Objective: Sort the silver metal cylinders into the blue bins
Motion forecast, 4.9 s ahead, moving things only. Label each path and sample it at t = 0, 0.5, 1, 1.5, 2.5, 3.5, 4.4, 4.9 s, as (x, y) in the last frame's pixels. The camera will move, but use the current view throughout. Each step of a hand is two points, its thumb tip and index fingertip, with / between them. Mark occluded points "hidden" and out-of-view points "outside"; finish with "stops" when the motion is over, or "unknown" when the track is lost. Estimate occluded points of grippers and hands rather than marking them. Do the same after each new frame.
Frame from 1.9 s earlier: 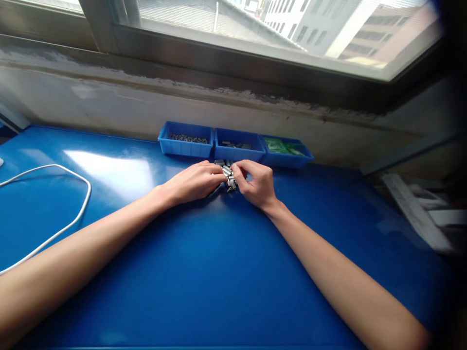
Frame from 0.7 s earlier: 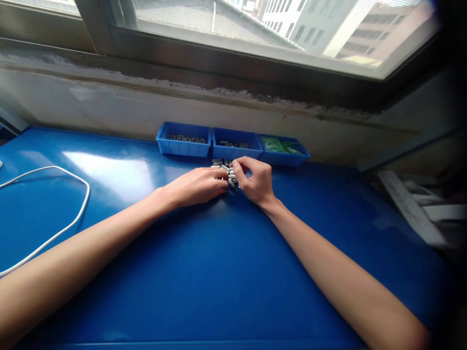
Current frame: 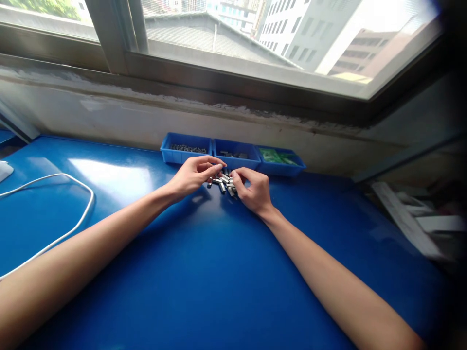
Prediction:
silver metal cylinder: hidden hidden hidden (231, 174) (244, 158) hidden hidden hidden
silver metal cylinder: hidden hidden hidden hidden hidden (217, 187) (235, 155) hidden
left hand: (227, 167)/(226, 168) (199, 146)/(194, 139) (217, 186)/(221, 177) (222, 174)/(219, 160) (228, 198)/(227, 191) (221, 189)/(226, 184) (224, 175)/(219, 167) (223, 184)/(224, 182)
right hand: (234, 173)/(231, 181) (250, 163)/(243, 170) (245, 172)/(244, 173) (233, 180)/(230, 172) (244, 154)/(244, 153) (232, 168)/(232, 169) (236, 159)/(234, 156) (250, 200)/(246, 184)

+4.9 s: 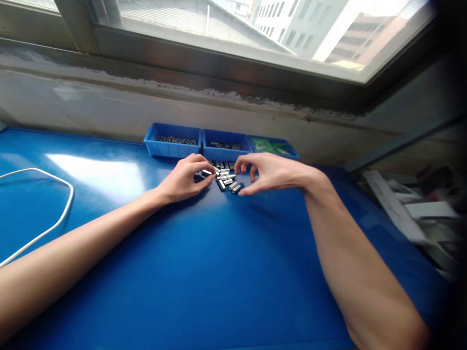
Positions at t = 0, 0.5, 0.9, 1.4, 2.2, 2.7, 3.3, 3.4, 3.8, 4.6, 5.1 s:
silver metal cylinder: (236, 189) (232, 186) (230, 187) (228, 181) (238, 146) hidden hidden hidden hidden hidden hidden
silver metal cylinder: hidden hidden hidden hidden (228, 186) (228, 186) (225, 182) (225, 182) (232, 149) hidden hidden
left hand: (213, 176)/(215, 175) (212, 176)/(216, 174) (213, 176)/(217, 174) (213, 176)/(217, 174) (219, 190)/(224, 184) (217, 189)/(219, 184) (215, 181)/(217, 177) (215, 182)/(217, 177) (215, 181)/(218, 177) (216, 169)/(205, 162) (217, 174)/(204, 160)
right hand: (242, 192)/(237, 176) (236, 192)/(234, 186) (234, 191)/(232, 188) (232, 185)/(230, 183) (241, 142)/(242, 140) (234, 185)/(237, 182) (233, 188)/(232, 184) (231, 187)/(230, 182) (230, 158)/(236, 156) (218, 159)/(220, 161) (214, 167)/(215, 166)

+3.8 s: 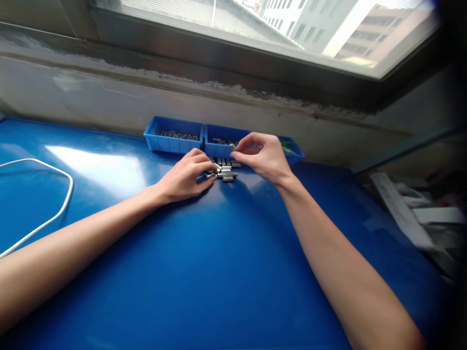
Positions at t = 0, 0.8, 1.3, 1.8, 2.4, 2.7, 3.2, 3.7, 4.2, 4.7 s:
silver metal cylinder: hidden (211, 163) (214, 167) (216, 170) (219, 179) (217, 180) (230, 146) hidden hidden hidden
left hand: (215, 179)/(219, 175) (216, 167)/(205, 159) (218, 172)/(204, 157) (203, 159)/(207, 154) (202, 162)/(207, 161) (203, 162)/(208, 162) (205, 170)/(210, 169) (210, 176)/(212, 171) (210, 169)/(208, 167) (218, 175)/(202, 160)
right hand: (231, 156)/(238, 154) (219, 157)/(221, 159) (215, 164)/(216, 164) (216, 175)/(217, 173) (218, 186)/(216, 187) (221, 188)/(214, 184) (232, 145)/(231, 140) (224, 154)/(221, 152) (222, 158)/(218, 156) (211, 166)/(210, 166)

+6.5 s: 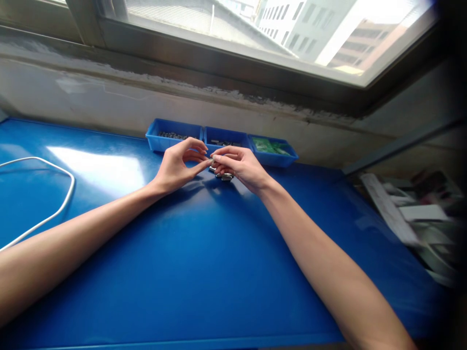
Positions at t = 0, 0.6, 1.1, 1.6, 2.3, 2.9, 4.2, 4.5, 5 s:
silver metal cylinder: (212, 159) (231, 138) hidden hidden hidden hidden hidden hidden hidden
silver metal cylinder: hidden hidden (206, 164) (209, 157) (225, 143) hidden hidden hidden hidden
left hand: (214, 165)/(205, 151) (207, 167)/(212, 164) (208, 166)/(211, 164) (210, 158)/(205, 148) (208, 162)/(212, 157) (205, 166)/(209, 166) (217, 180)/(227, 169) (216, 182)/(225, 169) (217, 185)/(224, 166)
right hand: (213, 157)/(213, 157) (232, 146)/(231, 133) (227, 148)/(223, 143) (215, 157)/(212, 155) (228, 147)/(228, 141) (232, 144)/(229, 139) (237, 144)/(235, 143) (247, 182)/(242, 161) (227, 180)/(224, 164)

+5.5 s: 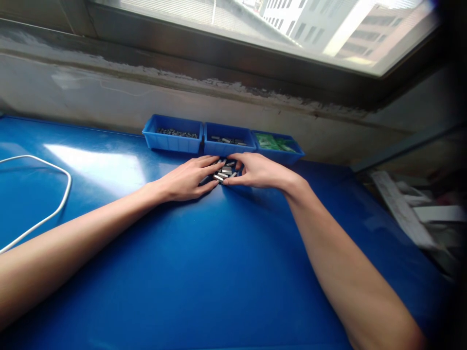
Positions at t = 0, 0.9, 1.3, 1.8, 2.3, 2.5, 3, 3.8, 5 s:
silver metal cylinder: hidden (230, 164) (230, 169) (234, 172) (230, 161) (237, 140) hidden hidden hidden
right hand: (224, 181)/(225, 161) (232, 173)/(232, 163) (234, 173)/(233, 168) (237, 177)/(238, 172) (233, 161)/(231, 158) (236, 138)/(238, 140) (234, 178)/(232, 170) (232, 182)/(227, 176) (232, 162)/(238, 158)

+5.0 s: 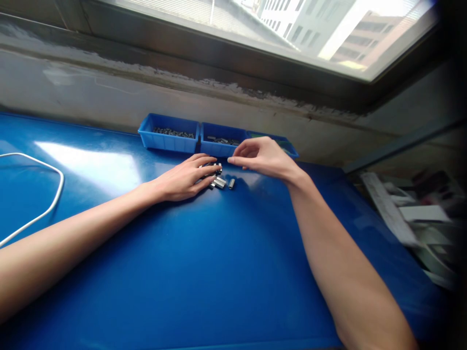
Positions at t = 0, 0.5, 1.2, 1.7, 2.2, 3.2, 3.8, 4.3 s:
silver metal cylinder: (232, 183) (234, 178) (229, 155) (234, 142) hidden hidden hidden hidden
silver metal cylinder: hidden (221, 179) (221, 179) (221, 179) (219, 179) (224, 154) (241, 140) hidden
left hand: (215, 179)/(223, 168) (214, 179)/(222, 168) (214, 180)/(223, 168) (215, 179)/(223, 167) (209, 168)/(211, 163) (210, 172)/(217, 165) (211, 173)/(217, 166) (209, 169)/(213, 163)
right hand: (228, 162)/(234, 158) (234, 183)/(229, 178) (225, 153)/(232, 154) (230, 142)/(236, 133) (219, 185)/(221, 178) (221, 166)/(223, 157) (243, 136)/(248, 136) (217, 170)/(225, 165)

